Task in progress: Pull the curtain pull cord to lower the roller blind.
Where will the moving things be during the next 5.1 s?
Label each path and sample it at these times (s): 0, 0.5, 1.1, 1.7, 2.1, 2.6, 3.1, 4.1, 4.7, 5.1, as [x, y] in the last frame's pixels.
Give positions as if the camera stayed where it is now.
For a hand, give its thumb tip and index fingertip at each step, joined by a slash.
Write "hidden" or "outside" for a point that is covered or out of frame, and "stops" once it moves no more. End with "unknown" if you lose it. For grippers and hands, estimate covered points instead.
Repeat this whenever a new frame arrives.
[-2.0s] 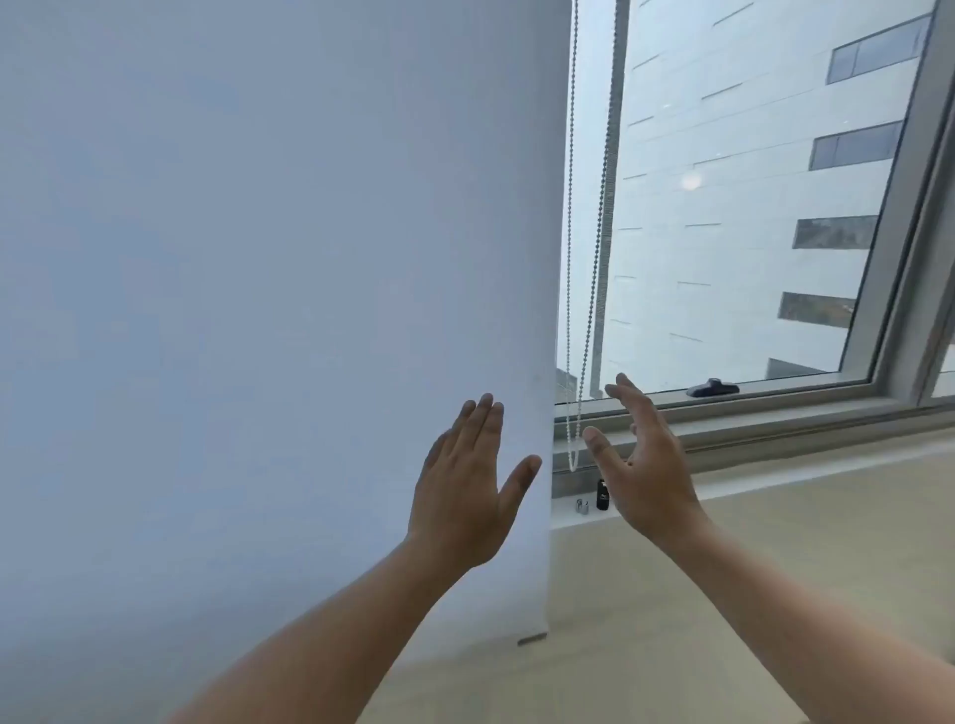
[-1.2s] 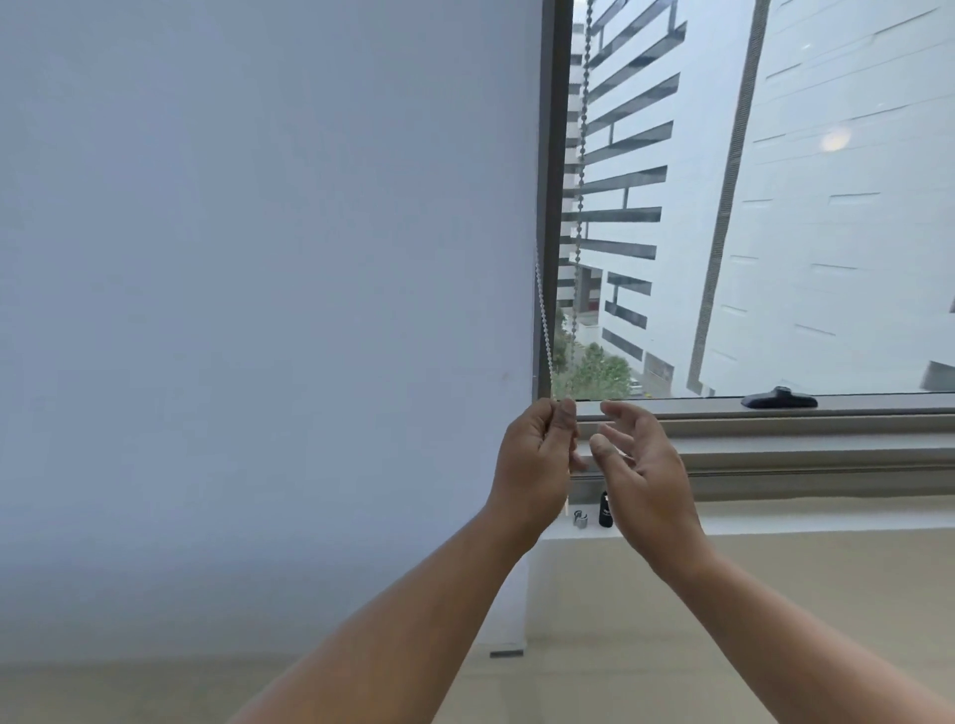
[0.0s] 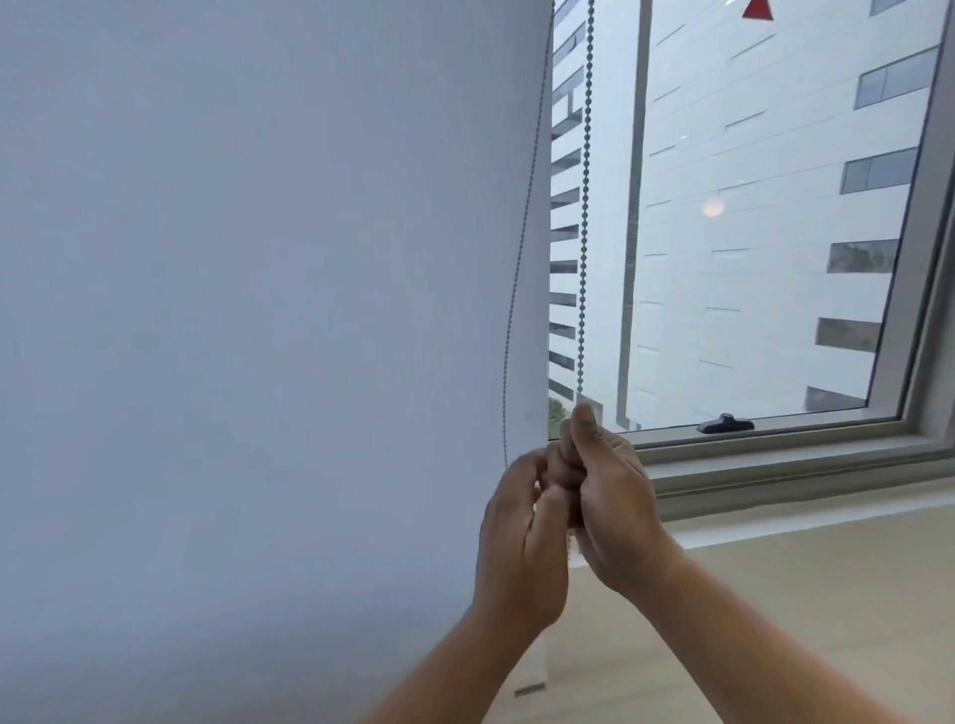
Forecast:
white beaded pull cord: [580, 328] [614, 319] [644, 373] [649, 305] [656, 276] [614, 403] [604, 323] [596, 333] [614, 308] [599, 341]
pale gray roller blind: [273, 355] [263, 365] [279, 363] [272, 340] [262, 334] [277, 352] [264, 324] [265, 302] [266, 282] [266, 284]
left hand: [554, 487]/[581, 482] [623, 334]/[627, 418] [645, 448]/[659, 524] [661, 388]/[691, 469] [656, 429]/[637, 513] [635, 626]/[614, 672] [613, 352]/[637, 418] [593, 452]/[602, 531] [613, 496]/[614, 570] [608, 571]/[615, 607]
right hand: [575, 400]/[577, 470] [593, 452]/[591, 479] [615, 552]/[614, 579] [679, 319]/[628, 342] [667, 287]/[673, 344] [618, 510]/[628, 556] [592, 512]/[599, 557] [612, 363]/[576, 369] [603, 341]/[620, 388] [596, 458]/[615, 511]

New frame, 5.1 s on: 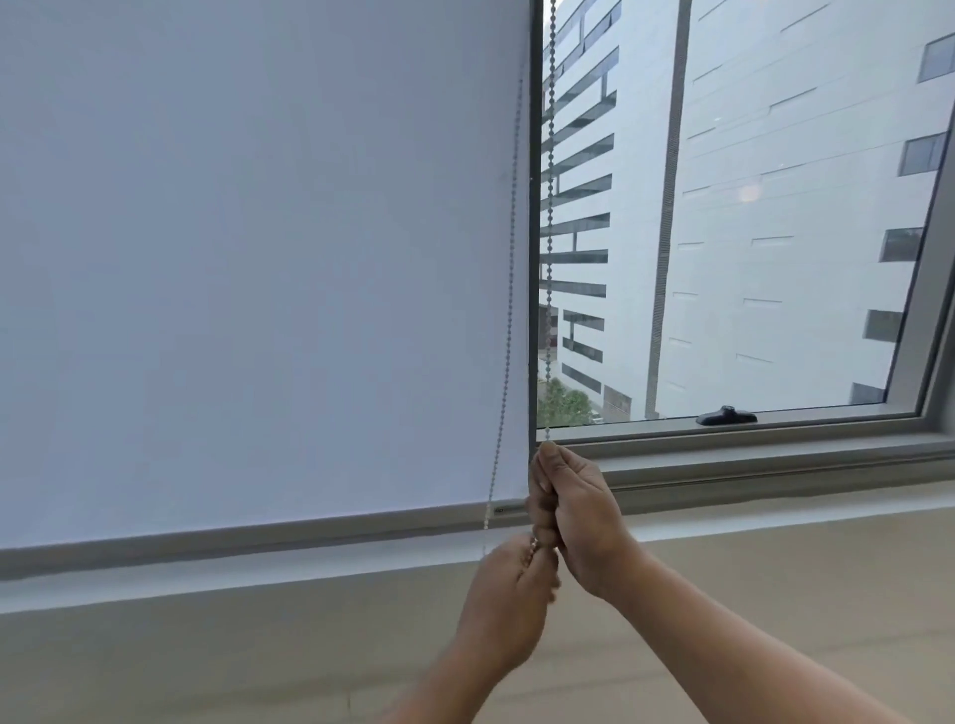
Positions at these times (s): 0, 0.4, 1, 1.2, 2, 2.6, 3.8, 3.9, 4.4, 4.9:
white beaded pull cord: [548, 328] [542, 288] [526, 333] [515, 332] [538, 297] [517, 260] [519, 299] [522, 294] [528, 320] [497, 234]
pale gray roller blind: [264, 275] [256, 252] [252, 249] [247, 248] [244, 215] [229, 166] [213, 136] [215, 142] [253, 165] [207, 73]
left hand: [550, 548]/[558, 582] [539, 321]/[576, 354] [523, 428]/[515, 487] [513, 428]/[538, 494] [516, 498]/[540, 549] [509, 281]/[527, 341] [518, 430]/[504, 490] [521, 430]/[502, 492] [500, 488]/[537, 517] [494, 242]/[504, 312]
right hand: [543, 441]/[552, 490] [527, 447]/[538, 496] [505, 578]/[535, 616] [535, 527]/[512, 522] [532, 399]/[525, 428] [505, 461]/[504, 496] [520, 248]/[506, 271] [522, 249]/[517, 277] [525, 386]/[521, 418] [494, 387]/[492, 427]

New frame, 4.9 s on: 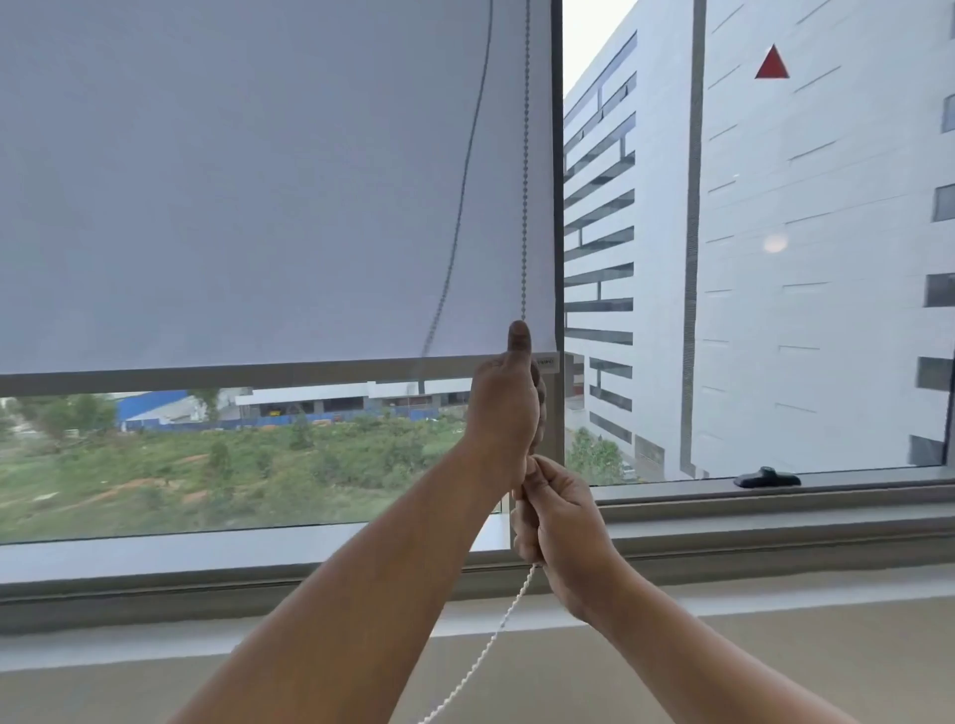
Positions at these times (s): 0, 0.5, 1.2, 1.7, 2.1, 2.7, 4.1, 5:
white beaded pull cord: [524, 313] [534, 373] [560, 375] [556, 387] [536, 360] [539, 368] [537, 343] [545, 356]
pale gray roller blind: [276, 191] [282, 174] [292, 182] [308, 163] [294, 131] [278, 127] [266, 65] hidden
left hand: [521, 320]/[531, 388] [533, 475]/[533, 550] [563, 502]/[555, 566] [522, 509]/[562, 551] [534, 369]/[551, 421] [534, 435]/[542, 496] [528, 384]/[559, 411] [544, 479]/[570, 530]
right hand: [522, 457]/[520, 499] [522, 612]/[531, 661] [558, 354]/[554, 395] [554, 548]/[549, 594] [521, 561]/[534, 614] [543, 556]/[517, 582] [529, 452]/[522, 485] [551, 512]/[537, 503]

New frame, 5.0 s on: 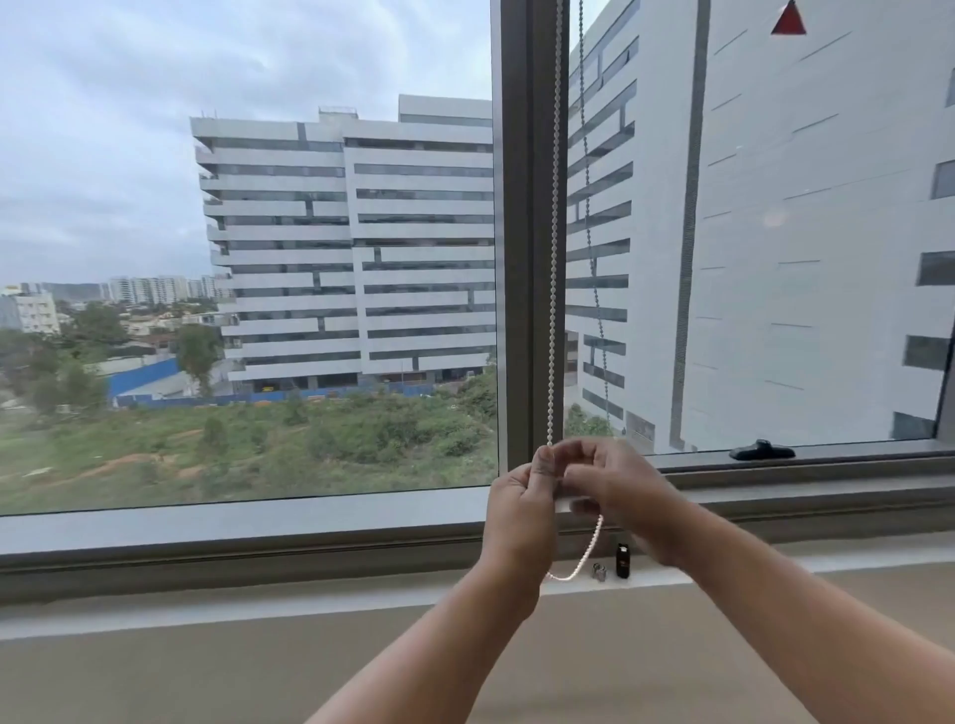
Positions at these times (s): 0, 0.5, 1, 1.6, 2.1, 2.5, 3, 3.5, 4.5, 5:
white beaded pull cord: [552, 321] [563, 324] [552, 305] [542, 298] [552, 321] [565, 287] [566, 305] [563, 257] [579, 301] [561, 325]
left hand: [550, 447]/[577, 497] [563, 469]/[552, 521] [546, 393]/[576, 421] [541, 326]/[548, 396] [552, 421]/[564, 487] [568, 430]/[563, 487] [531, 437]/[582, 477] [554, 268]/[563, 330] [574, 455]/[568, 508] [528, 480]/[589, 531]
right hand: [556, 480]/[542, 472] [560, 352]/[558, 397] [550, 455]/[542, 487] [518, 516]/[530, 579] [581, 427]/[554, 440] [559, 303]/[552, 322] [569, 421]/[562, 456] [541, 430]/[545, 472] [583, 310]/[567, 324] [561, 397]/[553, 422]

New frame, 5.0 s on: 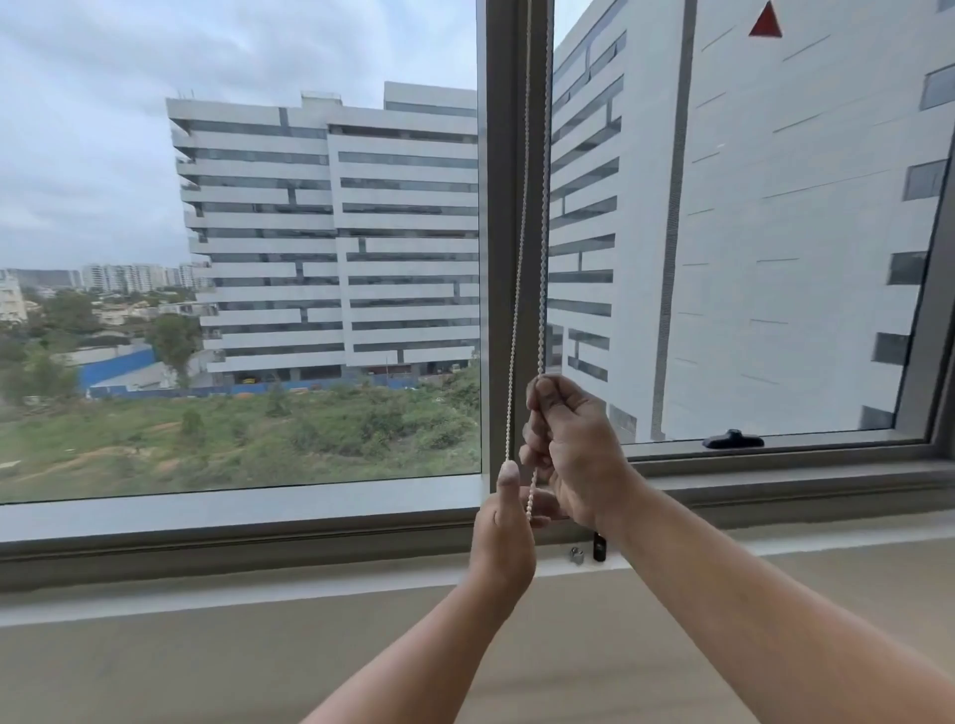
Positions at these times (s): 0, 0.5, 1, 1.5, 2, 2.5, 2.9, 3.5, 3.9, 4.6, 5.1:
white beaded pull cord: [539, 313] [523, 293] [527, 322] [548, 314] [551, 296] [535, 288] [542, 290] [542, 277] [556, 273] [542, 281] [550, 303]
left hand: [506, 463]/[564, 512] [520, 311]/[566, 356] [526, 383]/[530, 445] [545, 406]/[546, 465] [546, 472]/[540, 540] [521, 277]/[562, 329] [543, 328]/[542, 391] [543, 385]/[532, 444] [556, 406]/[532, 467] [538, 256]/[564, 290] [551, 373]/[552, 423]
right hand: [538, 383]/[530, 407] [513, 486]/[511, 516] [506, 554]/[508, 591] [581, 278]/[544, 304] [555, 341]/[555, 382] [529, 434]/[535, 476] [529, 489]/[544, 535] [573, 278]/[543, 293] [563, 235]/[555, 265] [536, 383]/[537, 422] [543, 495]/[541, 530]

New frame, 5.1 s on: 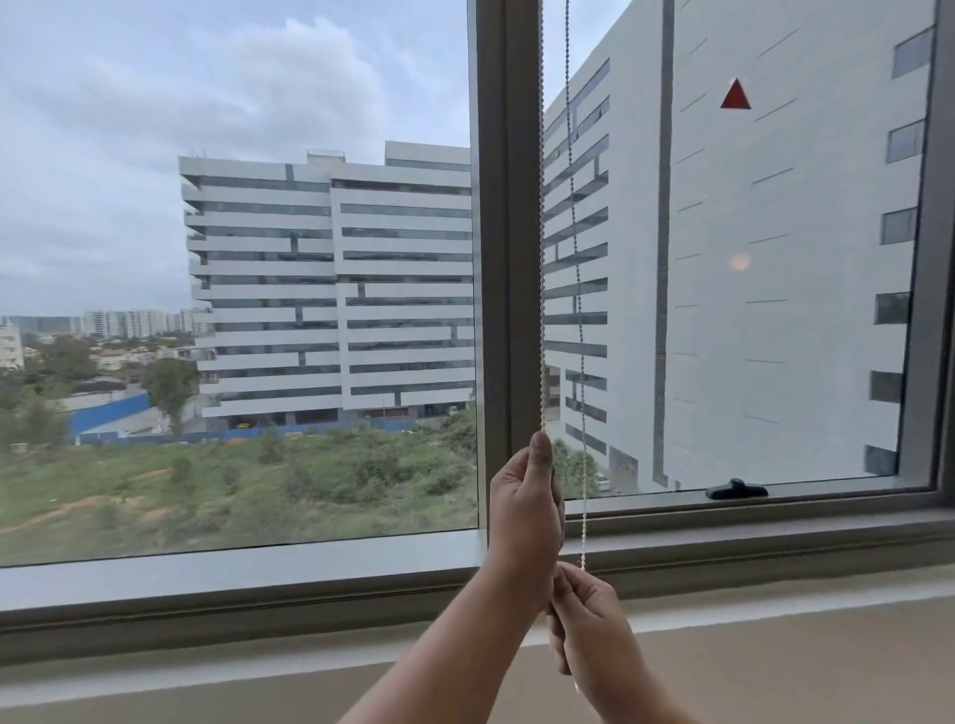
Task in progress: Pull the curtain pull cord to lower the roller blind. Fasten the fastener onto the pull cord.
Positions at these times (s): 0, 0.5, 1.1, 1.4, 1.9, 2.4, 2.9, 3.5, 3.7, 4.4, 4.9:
white beaded pull cord: [543, 358] [529, 338] [549, 339] [531, 374] [500, 478] [507, 504] [550, 506] [541, 494] [542, 471] stops
small silver metal clip: [579, 617] [579, 617] [579, 617] [579, 617] [579, 617] [579, 617] [579, 617] [579, 617] [579, 617] [583, 619] [528, 634]
left hand: [545, 434]/[548, 487] [530, 438]/[532, 486] [549, 484]/[552, 534] [537, 546]/[544, 591] [513, 680]/[547, 689] [530, 667]/[532, 651] [548, 622]/[541, 610] [560, 643]/[552, 634] [564, 621]/[550, 611] [586, 618]/[582, 609] [539, 639]/[529, 604]
right hand: [541, 563]/[539, 603] [546, 336]/[522, 344] [546, 388]/[536, 408] [524, 468]/[511, 481] [504, 681]/[497, 661] [532, 629]/[525, 624] [601, 614]/[602, 612] [598, 607]/[611, 590] [596, 605]/[608, 588] [597, 614]/[597, 597] [583, 613]/[585, 596]

